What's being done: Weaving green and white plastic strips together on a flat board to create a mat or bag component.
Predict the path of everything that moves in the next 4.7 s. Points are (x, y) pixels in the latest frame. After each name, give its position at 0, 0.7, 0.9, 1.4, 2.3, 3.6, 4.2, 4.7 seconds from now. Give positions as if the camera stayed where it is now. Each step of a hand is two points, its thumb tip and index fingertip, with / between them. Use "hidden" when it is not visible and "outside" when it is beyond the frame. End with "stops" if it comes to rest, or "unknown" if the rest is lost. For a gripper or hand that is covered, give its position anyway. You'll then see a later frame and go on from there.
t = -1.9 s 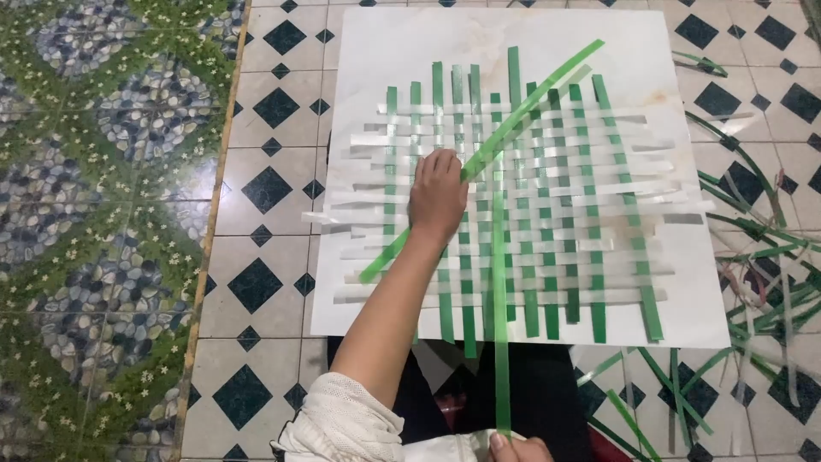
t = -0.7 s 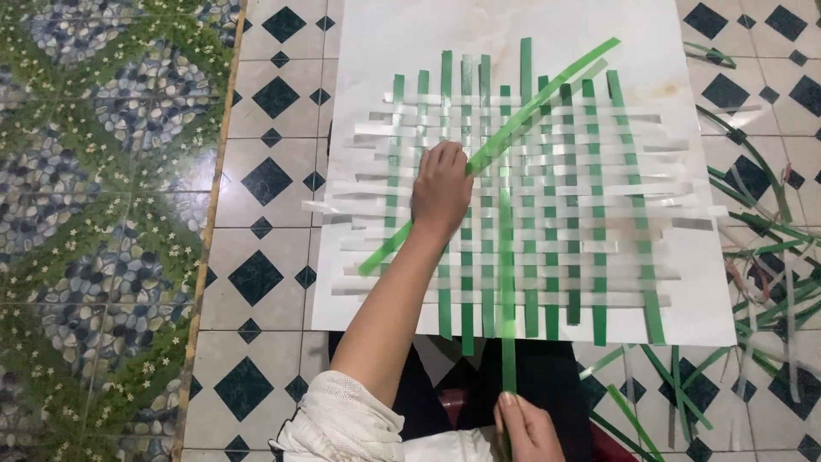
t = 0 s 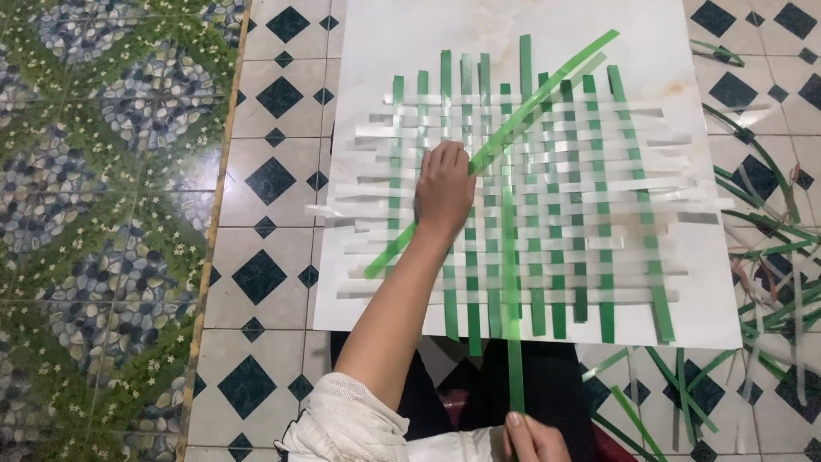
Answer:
single light green plastic strip: (513, 311) (509, 310) (513, 314) (506, 311) (514, 310) (513, 309) (507, 295) (514, 299)
right hand: (510, 411)/(508, 454) (506, 412)/(499, 448) (511, 430)/(500, 449) (495, 421)/outside (506, 410)/(505, 459) (512, 402)/(502, 440) (500, 384)/(497, 426) (509, 394)/(510, 433)

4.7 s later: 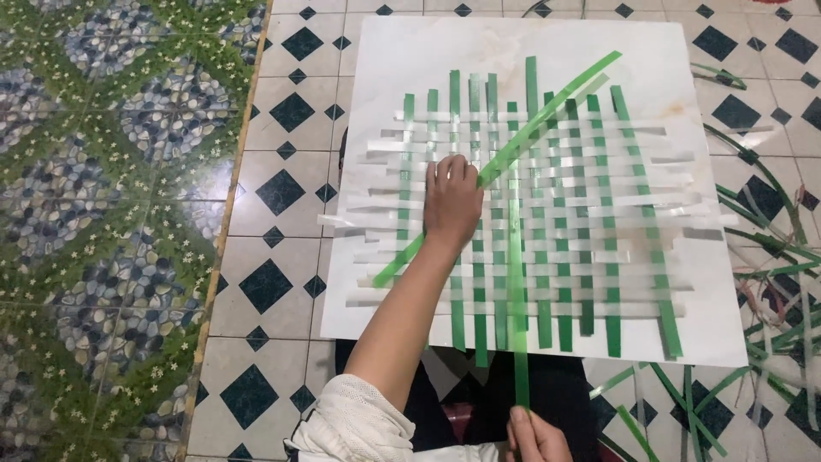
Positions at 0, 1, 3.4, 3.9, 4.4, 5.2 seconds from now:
single light green plastic strip: (518, 312) (526, 314) hidden (551, 213) (512, 201) (508, 217)
bunch of light green plastic strips: (493, 168) (496, 164) (510, 138) (485, 214) (493, 215) (480, 228)
left hand: (478, 189)/(471, 177) (478, 184)/(471, 171) (489, 170)/(489, 164) (486, 226)/(480, 222) (522, 256)/(490, 227) (506, 253)/(494, 245)

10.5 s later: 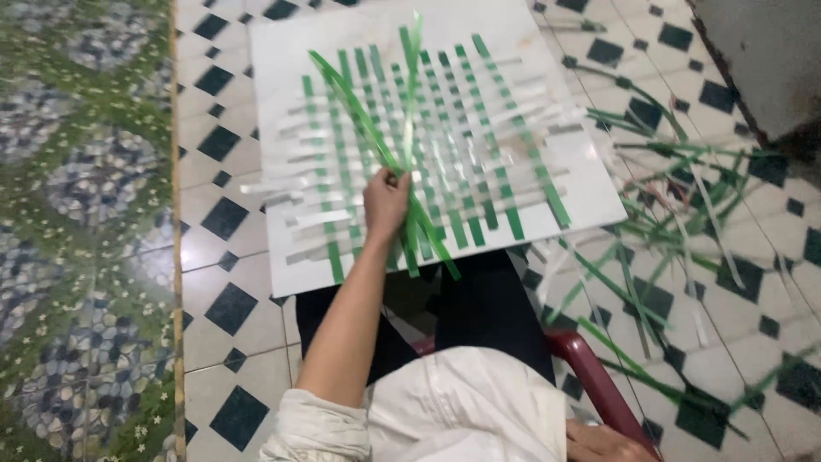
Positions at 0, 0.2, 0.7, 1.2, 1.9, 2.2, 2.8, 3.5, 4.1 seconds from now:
single light green plastic strip: (407, 148) (407, 142) (408, 141) (414, 135) (431, 118) (411, 142) (373, 147) (437, 172) hidden
bunch of light green plastic strips: (387, 159) (388, 156) (387, 156) (387, 154) (365, 132) (375, 147) (374, 152) (364, 146) (384, 139)
left hand: (409, 174)/(403, 178) (412, 172)/(405, 175) (409, 170)/(402, 183) (405, 163)/(407, 166) (373, 136)/(381, 148) (383, 152)/(375, 149) (376, 156)/(374, 146) (375, 144)/(363, 131) (390, 157)/(378, 141)

